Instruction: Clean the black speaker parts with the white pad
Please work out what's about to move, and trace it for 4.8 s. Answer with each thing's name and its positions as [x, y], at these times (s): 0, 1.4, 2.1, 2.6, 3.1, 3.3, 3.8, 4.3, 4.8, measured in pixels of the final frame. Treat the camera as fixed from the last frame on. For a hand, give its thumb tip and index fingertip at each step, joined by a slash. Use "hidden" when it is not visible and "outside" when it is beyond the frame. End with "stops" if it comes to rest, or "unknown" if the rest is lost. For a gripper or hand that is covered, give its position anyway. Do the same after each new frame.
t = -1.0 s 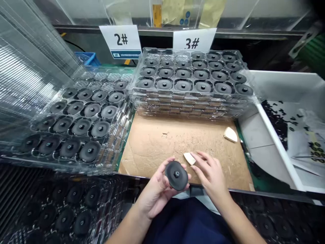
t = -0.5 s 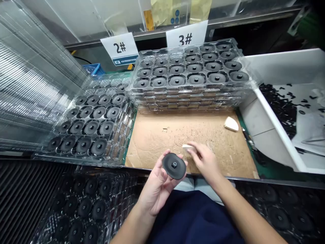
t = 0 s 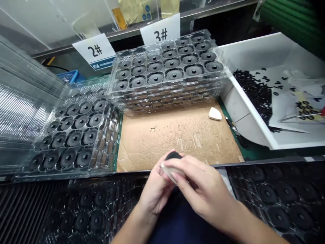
black speaker part: [173, 158] hidden [153, 174] [154, 174] [157, 176] [159, 176] [164, 181] [163, 168] [156, 165]
white wedge-shaped pad: [170, 171] [155, 156] [183, 155] [148, 157] [174, 159] [184, 159] [168, 168] [140, 184] [176, 151]
right hand: [178, 169]/[166, 163] [164, 160]/[151, 157] [184, 153]/[181, 148] [155, 169]/[144, 164] [162, 168]/[151, 174] [184, 158]/[177, 153] [165, 171]/[152, 172] [155, 175]/[142, 176] [176, 153]/[171, 148]

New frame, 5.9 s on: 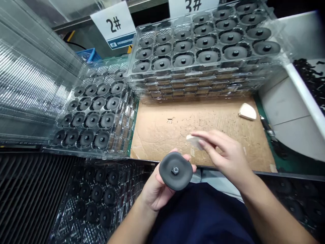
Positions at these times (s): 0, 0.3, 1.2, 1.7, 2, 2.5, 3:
black speaker part: [176, 171] [179, 171] [169, 163] [177, 169] [182, 173] [172, 183] [180, 177]
white wedge-shaped pad: [194, 141] [204, 147] [196, 149] [166, 154] [192, 164] [186, 140] [185, 138]
left hand: [171, 174]/[179, 152] [177, 177]/[183, 152] [168, 169]/[168, 145] [183, 174]/[185, 158] [184, 182]/[181, 154] [159, 179]/[179, 162] [187, 197]/[152, 159]
right hand: [198, 144]/[187, 140] [205, 148]/[198, 142] [197, 151]/[190, 144] [178, 164]/[166, 154] [199, 170]/[186, 163] [191, 139]/[186, 133] [196, 172]/[192, 157]

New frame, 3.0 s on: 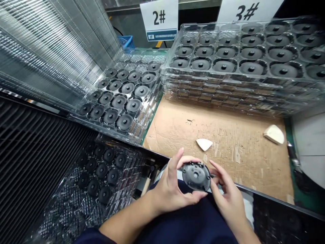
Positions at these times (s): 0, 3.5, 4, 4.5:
black speaker part: hidden hidden outside [213, 178]

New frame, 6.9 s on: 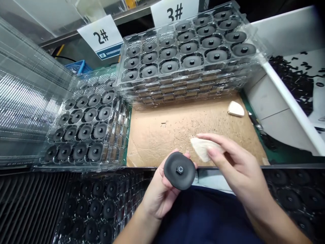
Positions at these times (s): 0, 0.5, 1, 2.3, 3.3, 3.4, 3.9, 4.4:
black speaker part: [179, 171] [180, 165] [182, 177] hidden hidden [190, 199] [181, 181] [170, 192]
white wedge-shaped pad: [204, 148] [174, 180] [220, 163] [148, 173] [171, 192] [181, 187] [216, 168] [200, 171]
left hand: [176, 181]/[178, 153] [182, 181]/[183, 152] [173, 190]/[181, 154] unknown
right hand: [199, 155]/[189, 145] [190, 182]/[172, 171] [217, 163]/[208, 152] [166, 172]/[154, 171] [187, 193]/[169, 191] [195, 186]/[174, 186] [218, 168]/[210, 159] [203, 170]/[195, 162]

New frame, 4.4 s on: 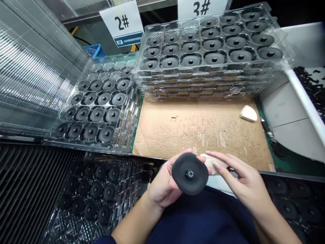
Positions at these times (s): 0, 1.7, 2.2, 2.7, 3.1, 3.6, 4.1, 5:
black speaker part: [190, 174] [191, 152] [197, 139] [184, 125] [175, 115] [161, 140] [171, 159] [204, 169]
white wedge-shaped pad: [212, 164] hidden [200, 124] [184, 106] [196, 132] [155, 127] [166, 148] [221, 156]
left hand: [183, 188]/[192, 152] [190, 157]/[192, 139] [196, 135]/[201, 134] unknown
right hand: [214, 164]/[206, 155] [204, 149]/[196, 146] [204, 124]/[187, 131] [197, 104]/[185, 109] [197, 129]/[192, 128] [161, 132]/[153, 131] [178, 147]/[162, 153] [231, 166]/[212, 159]

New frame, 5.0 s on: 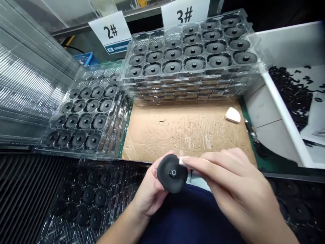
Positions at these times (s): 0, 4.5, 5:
black speaker part: [173, 174] [155, 168] [156, 174]
white wedge-shaped pad: [183, 162] [148, 173] [145, 181]
left hand: [169, 181]/[173, 153] [145, 183]/[159, 154] unknown
right hand: [193, 171]/[174, 165] [149, 177]/[140, 170] [157, 190]/[146, 187]

